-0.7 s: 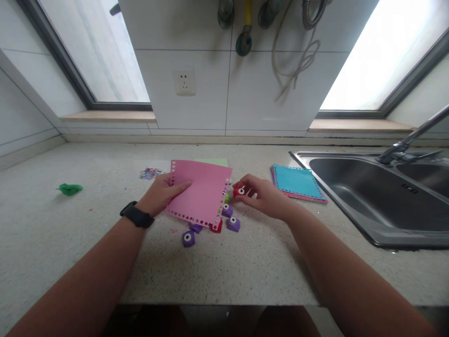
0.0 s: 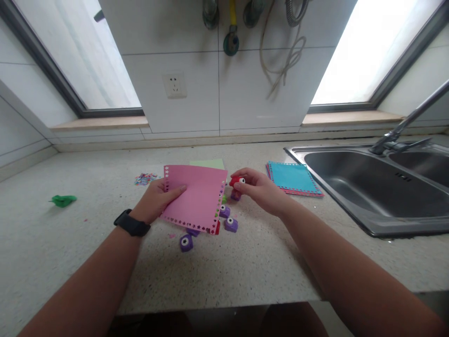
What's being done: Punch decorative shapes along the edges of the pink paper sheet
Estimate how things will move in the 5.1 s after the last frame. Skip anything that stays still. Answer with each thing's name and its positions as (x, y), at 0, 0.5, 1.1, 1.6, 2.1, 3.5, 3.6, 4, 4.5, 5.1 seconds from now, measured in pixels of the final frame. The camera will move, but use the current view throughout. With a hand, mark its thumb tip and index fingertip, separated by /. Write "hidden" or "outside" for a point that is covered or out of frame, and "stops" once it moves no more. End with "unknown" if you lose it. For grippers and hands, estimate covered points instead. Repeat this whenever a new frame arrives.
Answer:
red craft punch: (237, 182) (238, 177) (241, 178) (241, 180) (239, 179) (230, 188) stops
left hand: (187, 188)/(188, 188) (188, 190)/(187, 190) (188, 191)/(189, 190) (188, 191)/(188, 191) (189, 191)/(189, 190) (189, 191)/(187, 197) stops
right hand: (233, 186)/(231, 180) (237, 186)/(237, 171) (234, 191)/(237, 175) (234, 193)/(236, 177) (232, 192)/(232, 177) (228, 183)/(232, 196) (227, 184)/(230, 195) (226, 185)/(229, 196) stops

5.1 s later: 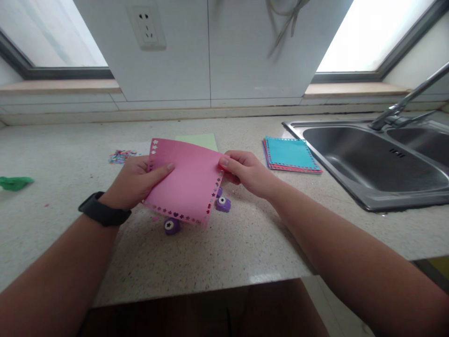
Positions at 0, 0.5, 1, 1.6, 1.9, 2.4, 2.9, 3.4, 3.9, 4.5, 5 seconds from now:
pink paper sheet: (184, 180) (184, 180) (183, 178) (182, 176) (181, 176) (180, 175) (171, 163) (112, 125) (118, 126) (129, 133) (172, 166)
red craft punch: (222, 164) (221, 165) (221, 164) (230, 166) (237, 179) (231, 185) stops
green craft punch: hidden hidden hidden hidden hidden hidden hidden (152, 185) (152, 185) (193, 150) (238, 150)
right hand: (217, 158)/(225, 174) (217, 159)/(223, 175) (216, 156)/(225, 174) (225, 157)/(235, 176) (224, 183)/(239, 185) (223, 193)/(235, 191) (226, 172)/(223, 177) (199, 186)/(191, 178) (162, 184)/(165, 171) (191, 155)/(199, 152) (234, 164)/(235, 148)

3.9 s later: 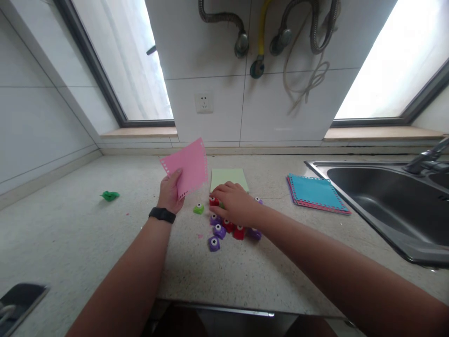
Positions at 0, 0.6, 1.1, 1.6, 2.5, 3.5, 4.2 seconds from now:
pink paper sheet: (187, 167) (193, 172) (218, 196) (224, 207) (223, 208) (224, 209) (226, 211)
green craft punch: (199, 209) (234, 186) (268, 188) (274, 185) (268, 190) (266, 195) (263, 198)
left hand: (185, 170)/(184, 170) (189, 171)/(191, 171) (212, 185)/(213, 187) (215, 195)/(213, 198) (216, 197)/(214, 199) (220, 198)/(216, 202) (220, 200)/(215, 207)
right hand: (211, 209)/(210, 199) (233, 189)/(238, 188) (266, 200)/(266, 187) (271, 197)/(277, 183) (266, 199)/(266, 188) (264, 200)/(258, 196) (262, 199)/(257, 201)

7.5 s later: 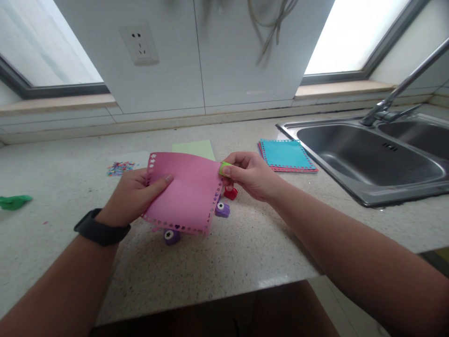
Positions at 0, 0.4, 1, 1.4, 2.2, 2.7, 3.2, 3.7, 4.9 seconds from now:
pink paper sheet: (183, 191) (182, 191) (182, 192) (176, 193) (203, 217) (216, 141) (208, 142) (207, 146) (201, 144)
green craft punch: (224, 168) (225, 168) (234, 162) (240, 171) (239, 176) stops
left hand: (172, 179)/(166, 192) (172, 179)/(167, 190) (171, 176)/(170, 183) (164, 177)/(168, 174) (206, 186)/(200, 189) (142, 128)/(178, 152) (195, 164)/(197, 184) (195, 169)/(194, 189) (189, 166)/(192, 188)
right hand: (220, 169)/(223, 174) (220, 168)/(223, 172) (231, 156)/(232, 165) (235, 167)/(237, 173) (228, 187)/(231, 197) (240, 147)/(236, 148) (218, 162)/(219, 165) (224, 160)/(228, 169) (227, 157)/(230, 165)

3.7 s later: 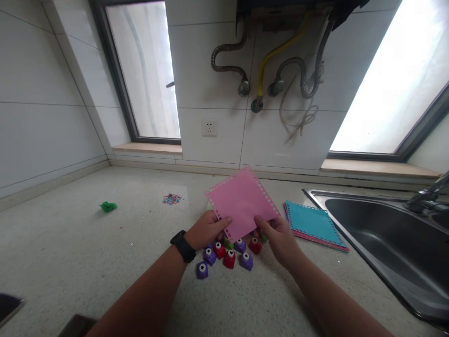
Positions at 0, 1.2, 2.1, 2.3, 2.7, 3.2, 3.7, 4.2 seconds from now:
pink paper sheet: (243, 203) (239, 201) (235, 197) (229, 191) (226, 189) stops
purple craft punch: (240, 245) (240, 245) (240, 245) (240, 245) (240, 245) (243, 235) (258, 212) (256, 218)
left hand: (232, 219)/(227, 234) (229, 215)/(225, 233) (227, 212)/(223, 233) (223, 207)/(220, 227) (222, 204)/(218, 224) (228, 207)/(225, 226) (230, 211)/(226, 230) (231, 212)/(226, 231)
right hand: (255, 217)/(256, 225) (257, 216)/(258, 222) (260, 213)/(258, 216) (257, 223)/(258, 227) (248, 234)/(249, 233) (242, 237)/(244, 235) (256, 220)/(264, 213) (250, 230)/(258, 214)

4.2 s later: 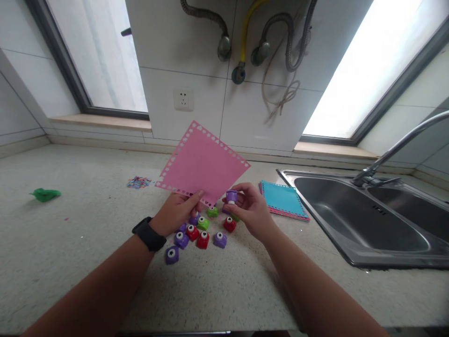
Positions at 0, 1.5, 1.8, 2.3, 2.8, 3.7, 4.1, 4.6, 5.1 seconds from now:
pink paper sheet: (201, 164) (208, 167) (212, 171) (211, 169) (211, 167) (212, 166) (211, 167) (209, 165) (203, 167)
purple craft punch: (232, 197) (226, 201) (221, 206) (219, 206) (216, 209) (217, 210) (217, 210) (217, 209) (227, 202)
left hand: (205, 191)/(200, 212) (207, 195)/(201, 216) (212, 197)/(204, 218) (212, 195)/(206, 215) (212, 194)/(206, 215) (213, 195)/(207, 215) (213, 196)/(207, 215) (213, 195)/(208, 217) (209, 193)/(204, 214)
right hand: (225, 209)/(234, 192) (224, 202)/(223, 202) (221, 201)/(221, 210) (219, 200)/(217, 211) (215, 203)/(214, 213) (216, 203)/(216, 215) (216, 204)/(216, 214) (217, 202)/(217, 213) (229, 193)/(228, 204)

